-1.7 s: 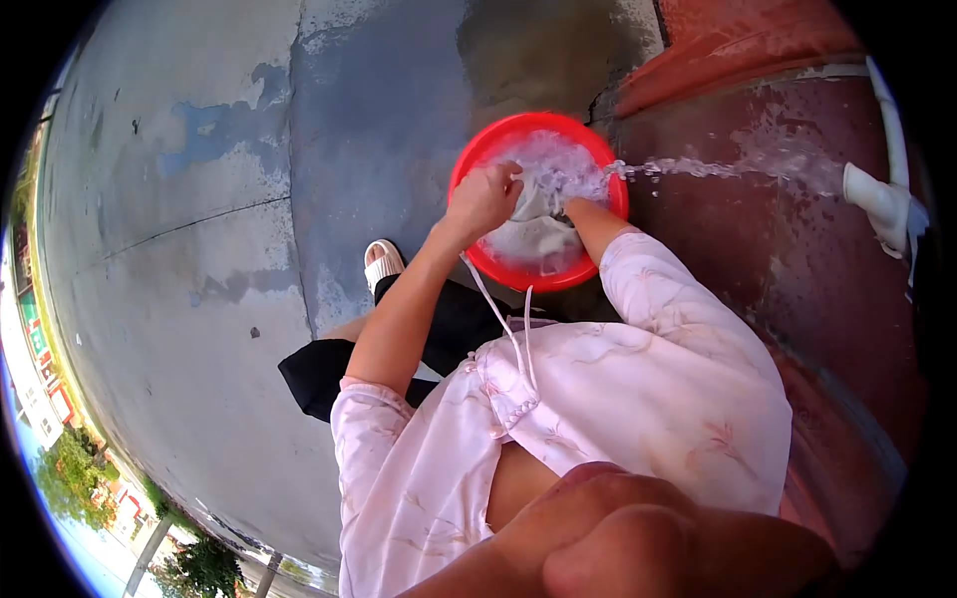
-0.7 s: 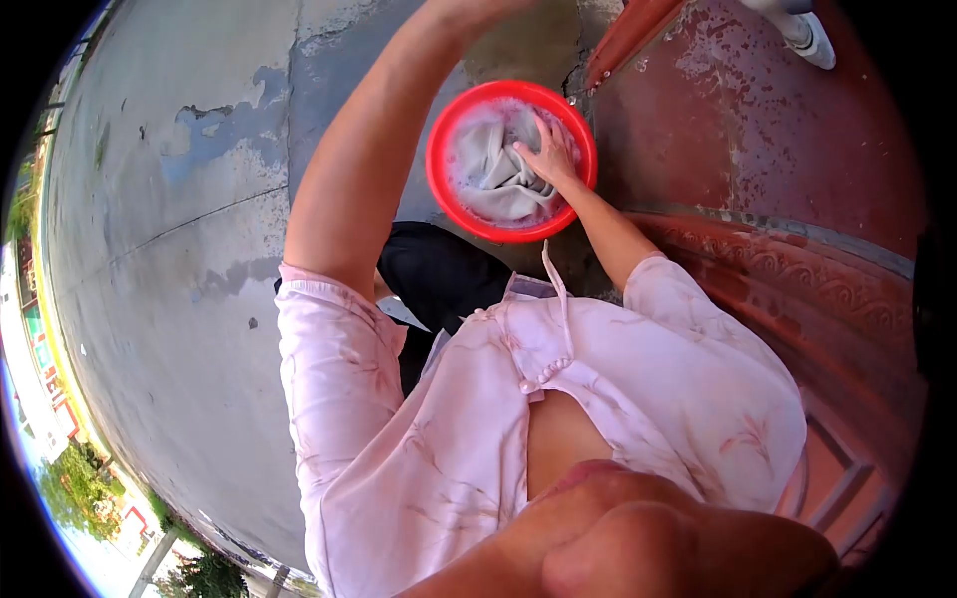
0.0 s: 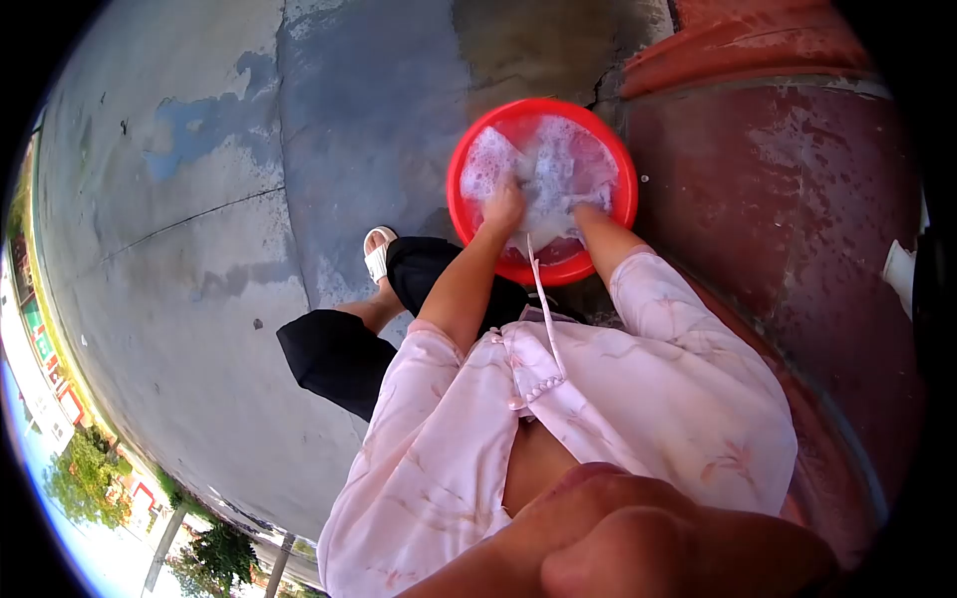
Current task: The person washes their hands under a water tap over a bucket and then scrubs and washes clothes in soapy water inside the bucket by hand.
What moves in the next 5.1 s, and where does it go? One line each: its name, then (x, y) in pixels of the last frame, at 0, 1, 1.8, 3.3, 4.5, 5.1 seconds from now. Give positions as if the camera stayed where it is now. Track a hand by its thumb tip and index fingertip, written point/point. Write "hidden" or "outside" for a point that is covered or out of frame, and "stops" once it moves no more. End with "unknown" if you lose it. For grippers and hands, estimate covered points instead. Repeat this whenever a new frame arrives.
left hand: (524, 186)/(515, 171) (531, 230)/(529, 212) (546, 248)/(531, 224) (551, 253)/(548, 234) (541, 185)/(514, 153) (526, 213)/(510, 193)
right hand: (550, 170)/(561, 152) (523, 186)/(537, 160) (564, 176)/(565, 163) (565, 235)/(568, 196) (548, 215)/(548, 197) (532, 207)/(541, 176)

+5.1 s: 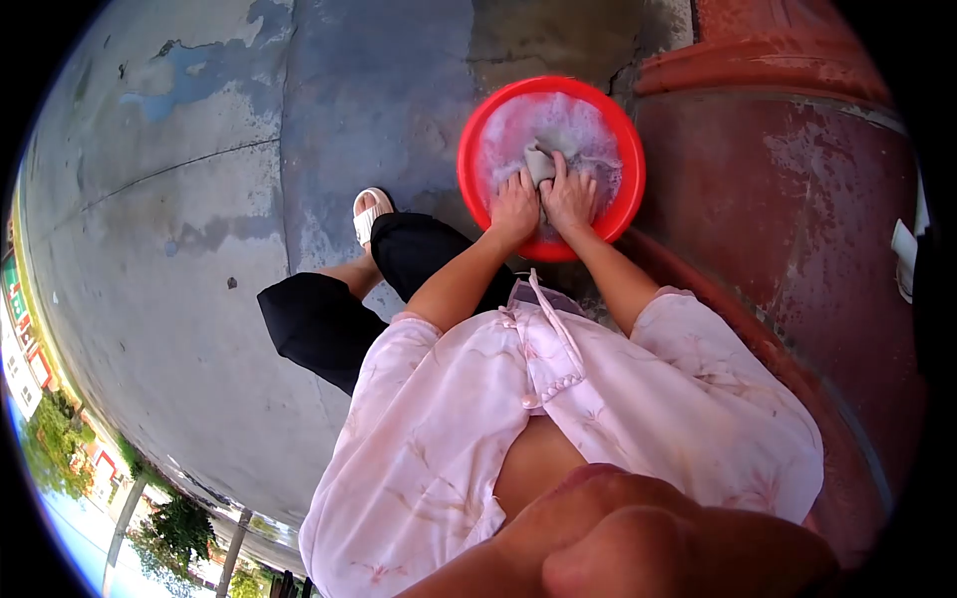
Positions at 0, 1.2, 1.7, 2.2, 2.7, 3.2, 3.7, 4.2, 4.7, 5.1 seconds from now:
left hand: (535, 185)/(522, 163) (554, 202)/(540, 163) (530, 185)/(526, 181) (529, 172)/(525, 141) (536, 222)/(530, 183) (534, 190)/(533, 183) (555, 195)/(529, 148) (541, 219)/(543, 184) (537, 166)/(507, 154) (527, 171)/(519, 175)
right hand: (543, 179)/(555, 151) (558, 187)/(580, 161) (538, 164)/(549, 159) (568, 138)/(574, 140) (545, 186)/(561, 179) (526, 151)/(536, 146) (565, 149)/(567, 151) (538, 170)/(562, 142) (531, 149)/(543, 139) (568, 140)/(565, 133)

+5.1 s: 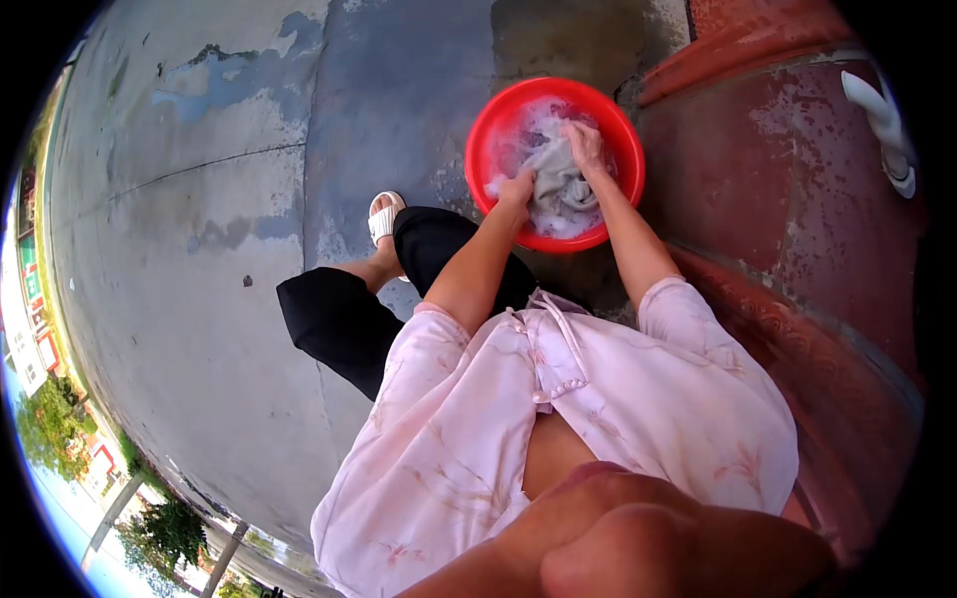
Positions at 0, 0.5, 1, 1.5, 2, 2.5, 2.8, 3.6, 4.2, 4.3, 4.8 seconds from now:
light grey garment: (558, 172) (560, 153) (557, 174) (553, 163) (556, 159) (546, 177) (549, 173) (548, 182) (561, 184) (564, 181) (573, 151)
left hand: (532, 165)/(526, 172) (554, 207)/(534, 184) (549, 164)/(534, 153) (537, 159)/(515, 145) (547, 171)/(548, 130) (522, 168)/(511, 165) (525, 167)/(516, 159) (521, 159)/(509, 155) (517, 162)/(524, 163) (524, 153)/(530, 149) (577, 191)/(575, 159)
right hand: (568, 132)/(566, 128) (557, 187)/(562, 164) (545, 155)/(555, 142) (564, 126)/(576, 121) (572, 168)/(583, 124) (564, 163)/(563, 151) (580, 134)/(577, 118) (552, 151)/(561, 114) (561, 139)/(562, 132) (569, 132)/(570, 111) (603, 152)/(605, 130)

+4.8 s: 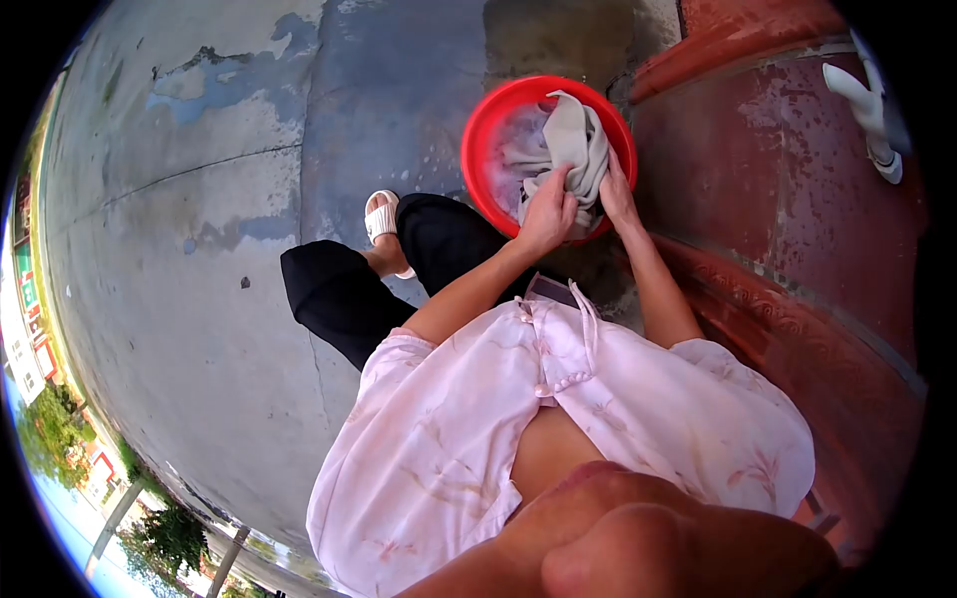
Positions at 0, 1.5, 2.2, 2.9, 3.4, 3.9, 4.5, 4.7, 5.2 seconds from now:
light grey garment: (568, 152) (541, 159) (543, 176) (545, 164) (547, 186) (543, 170) (545, 184) (552, 181) (536, 175)
left hand: (572, 191)/(570, 160) (533, 174)/(531, 176) (518, 166)/(501, 149) (544, 205)/(535, 184) (531, 169)/(533, 165) (543, 209)/(535, 173) (529, 183)/(530, 178) (537, 157)/(531, 142) (524, 216)/(520, 210)
right hand: (597, 152)/(599, 131) (536, 161)/(550, 127) (548, 144)/(554, 144) (540, 164)/(552, 150) (551, 164)/(559, 162) (548, 166)/(559, 138) (543, 156)/(554, 166) (554, 133)/(560, 142) (537, 168)/(546, 157)

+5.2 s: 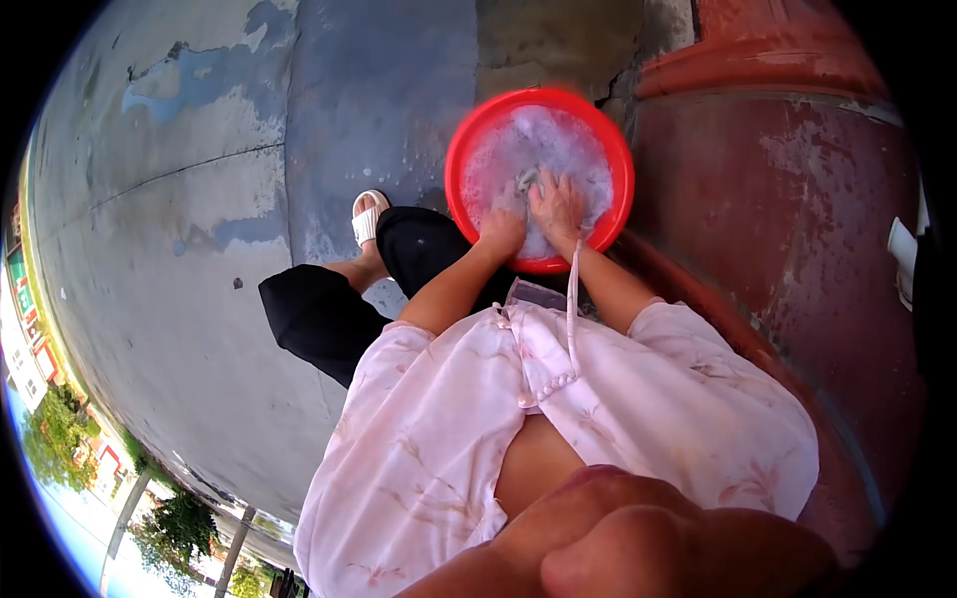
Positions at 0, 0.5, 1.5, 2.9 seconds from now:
left hand: (517, 226)/(514, 218) (522, 186)/(521, 179) (497, 165)/(507, 148) (374, 178)/(366, 156)
right hand: (533, 182)/(542, 169) (546, 153)/(554, 157) (527, 152)/(538, 150) (545, 136)/(551, 141)

